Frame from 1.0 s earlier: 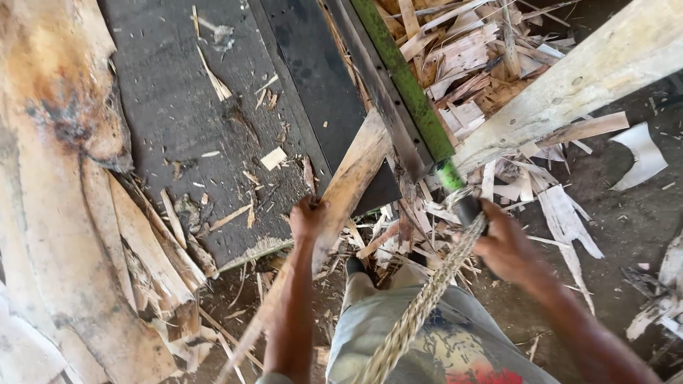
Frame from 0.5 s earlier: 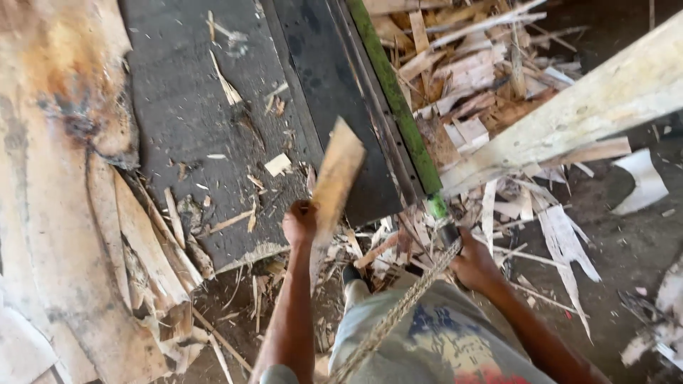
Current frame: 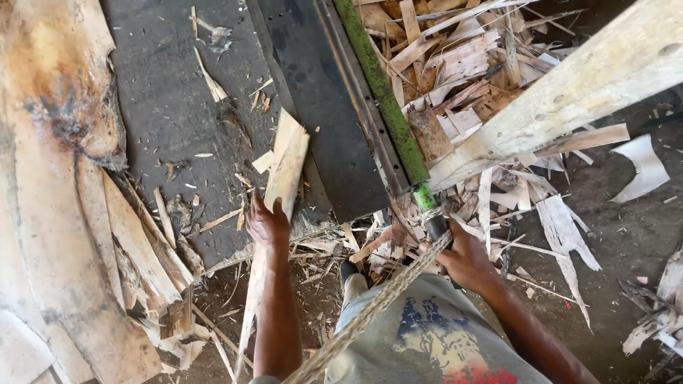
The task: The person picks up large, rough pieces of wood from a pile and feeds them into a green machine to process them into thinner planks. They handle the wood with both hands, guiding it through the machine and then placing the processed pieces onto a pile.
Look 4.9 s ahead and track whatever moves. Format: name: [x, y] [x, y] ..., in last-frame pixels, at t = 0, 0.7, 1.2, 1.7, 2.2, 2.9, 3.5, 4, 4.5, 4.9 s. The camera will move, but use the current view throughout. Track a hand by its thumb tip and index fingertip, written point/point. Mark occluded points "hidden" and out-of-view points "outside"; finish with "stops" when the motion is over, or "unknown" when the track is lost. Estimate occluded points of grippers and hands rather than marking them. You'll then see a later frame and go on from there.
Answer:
long tapered wood strip: [271, 219] [269, 206] [266, 206] [262, 207] [266, 217] [280, 236] [259, 265] [205, 271] [222, 182] [235, 164]
green cutter blade lever with black handle: [388, 107] [372, 64] [372, 64] [372, 64] [372, 64] [372, 64] [372, 64] [372, 64] [370, 85] [369, 90]
short wide ragged wood piece: hidden hidden hidden [418, 144] [450, 85] outside [154, 153] stops
left hand: [274, 196]/[258, 188] [312, 185]/[292, 180] [309, 186]/[290, 182] [308, 184]/[289, 178] [312, 182]/[292, 177] [318, 228]/[299, 218] [277, 306]/[270, 299] [164, 305]/[169, 292] [198, 189]/[196, 189] [214, 168]/[215, 171]
right hand: [423, 248]/[438, 230] [386, 171]/[389, 156] [382, 132]/[376, 137] [414, 163]/[415, 166] [459, 105]/[449, 89] outside [345, 131]/[329, 111] [444, 180]/[438, 185] [432, 249]/[430, 212] [427, 237]/[432, 198]

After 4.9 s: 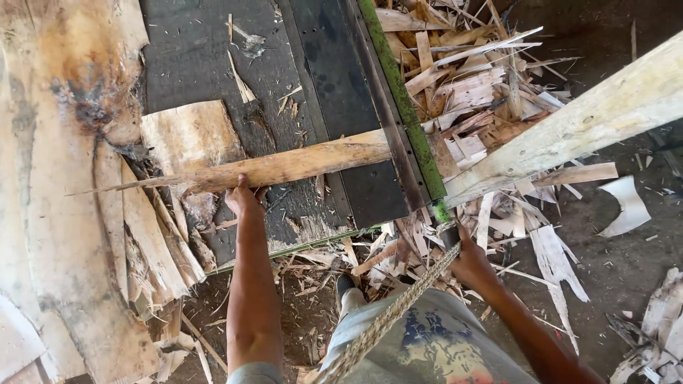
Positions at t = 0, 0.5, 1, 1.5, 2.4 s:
long tapered wood strip: [259, 172] [270, 173] [247, 193] [256, 206] [366, 147]
green cutter blade lever with black handle: [406, 112] [409, 106] [405, 104] [410, 92] [404, 91]
left hand: [240, 173]/[238, 177] [246, 174]/[248, 177] [219, 201]/[226, 199] [232, 198]/[230, 196] [379, 225]/[364, 195]
right hand: [450, 260]/[456, 222] [444, 255]/[464, 223] [456, 258]/[463, 231] [390, 276]/[401, 232] [470, 225]/[454, 227]

